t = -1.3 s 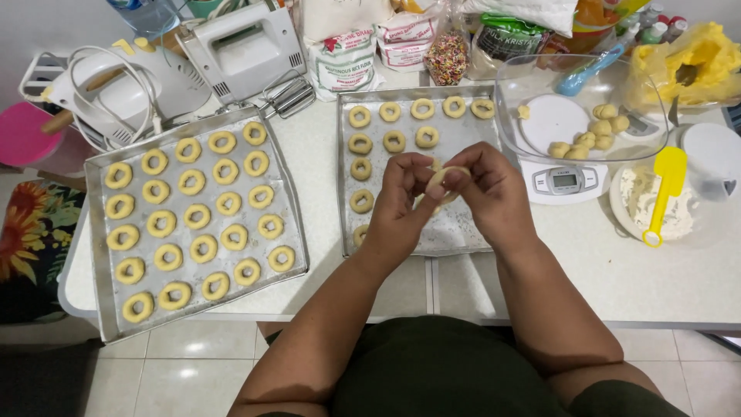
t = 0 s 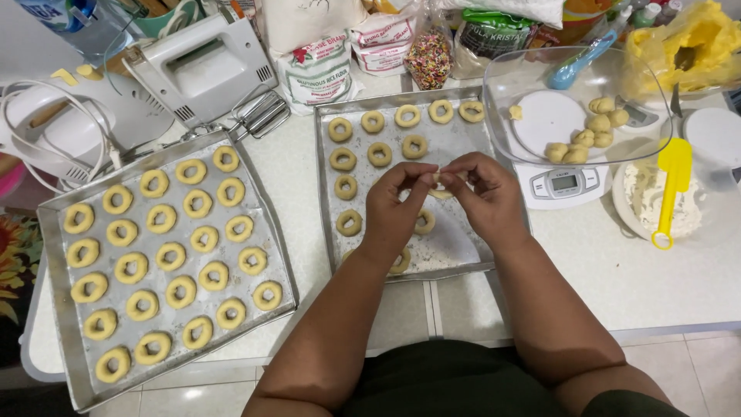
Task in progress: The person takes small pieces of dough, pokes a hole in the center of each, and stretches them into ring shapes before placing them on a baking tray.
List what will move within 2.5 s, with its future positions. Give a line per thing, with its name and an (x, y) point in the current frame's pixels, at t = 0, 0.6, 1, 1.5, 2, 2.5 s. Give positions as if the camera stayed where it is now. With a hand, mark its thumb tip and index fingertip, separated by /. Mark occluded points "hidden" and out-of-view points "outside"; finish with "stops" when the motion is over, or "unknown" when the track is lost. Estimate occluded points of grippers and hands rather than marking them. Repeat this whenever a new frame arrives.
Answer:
pale yellow dough ring: (440, 185) (440, 191) (438, 217) (432, 250) stops
left hand: (429, 176)/(436, 171) (425, 177)/(423, 169) (390, 163)/(390, 152) (386, 159)/(384, 149) (396, 166)/(394, 156) (401, 169)/(399, 158)
right hand: (440, 176)/(443, 172) (439, 188)/(444, 175) (444, 218)/(443, 204) (440, 264)/(433, 259) (665, 101)/(643, 96) (593, 108)/(608, 107)

